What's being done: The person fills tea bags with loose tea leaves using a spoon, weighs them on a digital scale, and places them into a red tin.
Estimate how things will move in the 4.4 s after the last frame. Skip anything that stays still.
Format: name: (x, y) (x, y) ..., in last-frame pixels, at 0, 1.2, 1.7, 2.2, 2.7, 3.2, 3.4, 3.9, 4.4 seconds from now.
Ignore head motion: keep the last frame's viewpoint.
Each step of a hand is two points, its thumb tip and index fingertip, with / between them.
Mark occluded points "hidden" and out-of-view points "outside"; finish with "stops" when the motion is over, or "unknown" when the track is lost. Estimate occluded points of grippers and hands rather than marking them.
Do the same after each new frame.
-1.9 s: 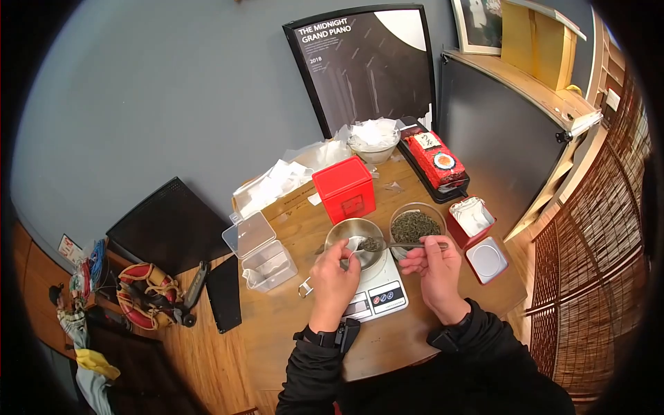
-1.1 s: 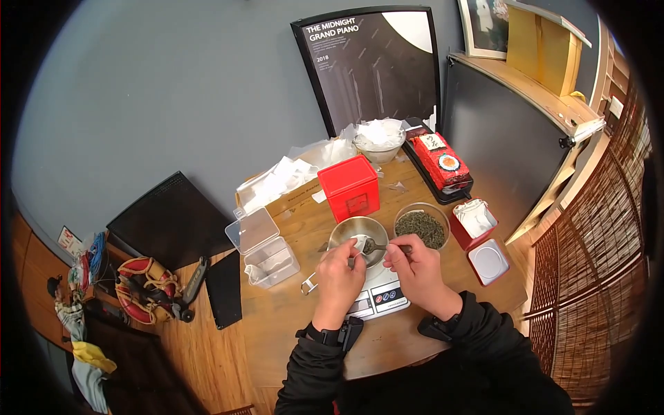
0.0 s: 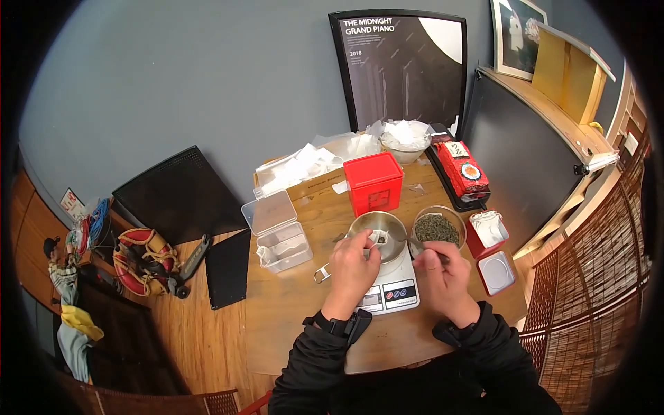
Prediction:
metal spoon: (418, 247) (461, 235) (463, 235) (447, 243) (415, 243) (408, 239) (401, 235) (397, 235) (405, 238)
right hand: (425, 253)/(425, 247) (484, 235)/(475, 235) (497, 238)/(485, 238) (483, 241)/(470, 242) (444, 236)/(435, 239) (414, 241)/(416, 238) (405, 240)/(409, 236) (403, 241)/(407, 236) (412, 243)/(412, 238)

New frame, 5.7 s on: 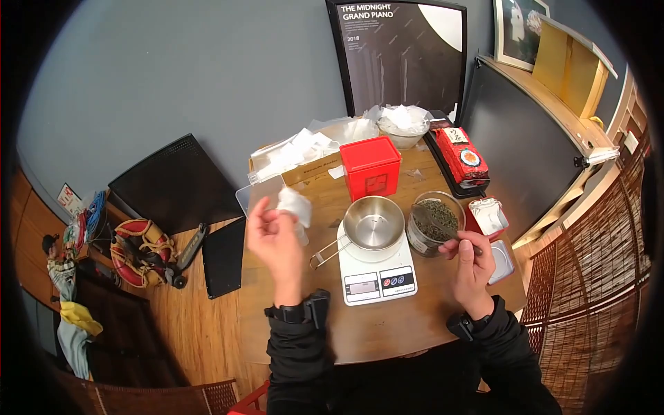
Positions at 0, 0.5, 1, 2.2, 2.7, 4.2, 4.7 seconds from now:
metal spoon: hidden (435, 223) (441, 223) (458, 227) (455, 226) hidden (457, 222)
white tea bag: (294, 209) (273, 228) (267, 239) (266, 232) stops
left hand: (283, 212)/(268, 197) (261, 230)/(261, 224) (261, 241)/(256, 243) (253, 240)/(249, 234) (254, 244)/(249, 237) outside (216, 412)/outside

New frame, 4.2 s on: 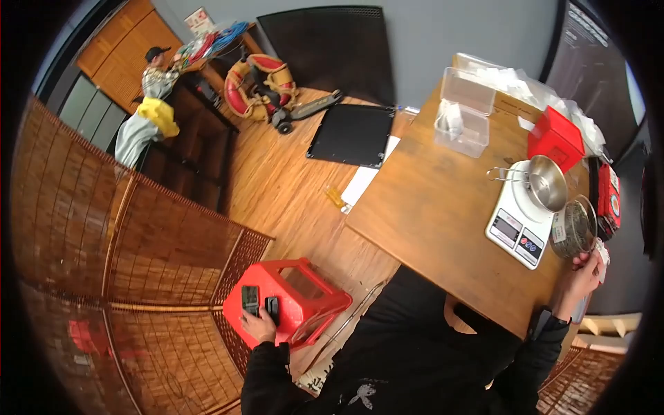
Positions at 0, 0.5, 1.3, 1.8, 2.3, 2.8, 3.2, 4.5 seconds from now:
white tea bag: hidden hidden hidden hidden hidden (609, 255) (629, 268) (592, 272)
left hand: (262, 308)/(242, 309) (246, 258)/(230, 255) (499, 166)/(507, 126) (520, 190)/(529, 165) (507, 177)/(517, 158) (520, 181)/(531, 150) (552, 189)/(563, 155) (591, 259)/(599, 258)
right hand: (595, 253)/(593, 249) (595, 255)/(591, 253) (594, 255)/(590, 252) (588, 250)/(594, 248) (607, 277)/(613, 270) (607, 267)/(609, 265) (627, 278)/(630, 278) (592, 271)/(604, 258)

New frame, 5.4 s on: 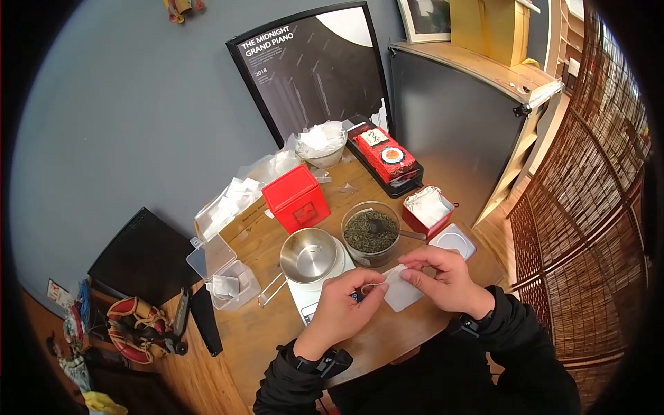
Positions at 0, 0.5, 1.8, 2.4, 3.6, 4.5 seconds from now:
white tea bag: (400, 288) (395, 304) (298, 254) (307, 260) (306, 258) (314, 258)
left hand: (383, 288)/(382, 277) (389, 297)/(387, 291) (287, 258)/(286, 254) (297, 263)/(298, 259) (293, 261)/(294, 257) (307, 263)/(307, 259)
right hand: (404, 276)/(400, 260) (406, 300)/(398, 290) (412, 244)/(413, 239) (412, 227)/(409, 224) (419, 221)/(409, 226) (433, 223)/(418, 226)

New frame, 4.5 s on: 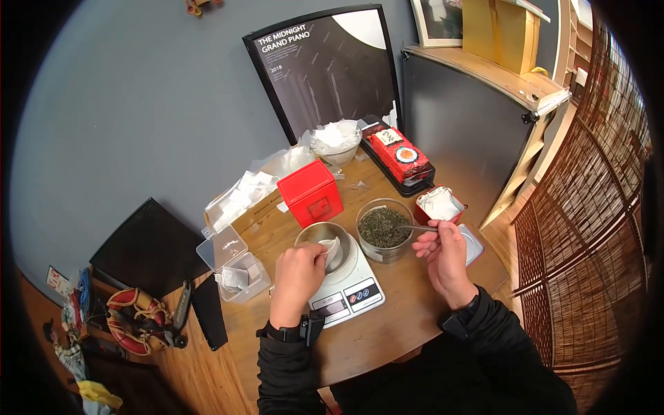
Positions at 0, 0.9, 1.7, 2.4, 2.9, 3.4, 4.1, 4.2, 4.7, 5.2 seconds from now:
metal spoon: (414, 227) (370, 249) (358, 243) (348, 245) (346, 244) (407, 221) (408, 227) (410, 226) (408, 227) (364, 245)
right hand: (446, 221)/(431, 223) (404, 238)/(392, 242) (378, 229)/(371, 233) (354, 241)/(352, 241) (356, 236)/(354, 239) (428, 214)/(420, 216) (434, 217)/(422, 221) (438, 217)/(425, 220) (444, 220)/(431, 222) (403, 233)/(390, 237)

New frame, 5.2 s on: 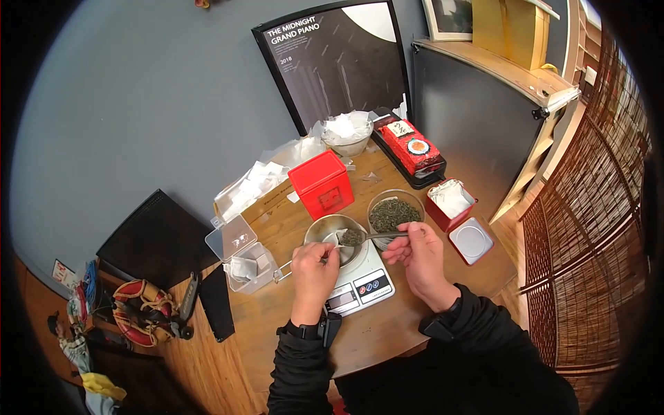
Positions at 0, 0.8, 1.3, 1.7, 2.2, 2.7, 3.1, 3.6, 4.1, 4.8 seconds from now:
metal spoon: (376, 236) (354, 234) (368, 238) (423, 212) (417, 218) (418, 218) (400, 227) (374, 239) (357, 235) (348, 230)
right hand: (415, 224)/(401, 228) (363, 240)/(360, 233) (388, 244)/(381, 237) (446, 207)/(438, 208) (438, 211)/(426, 214) (450, 213)/(437, 214) unknown

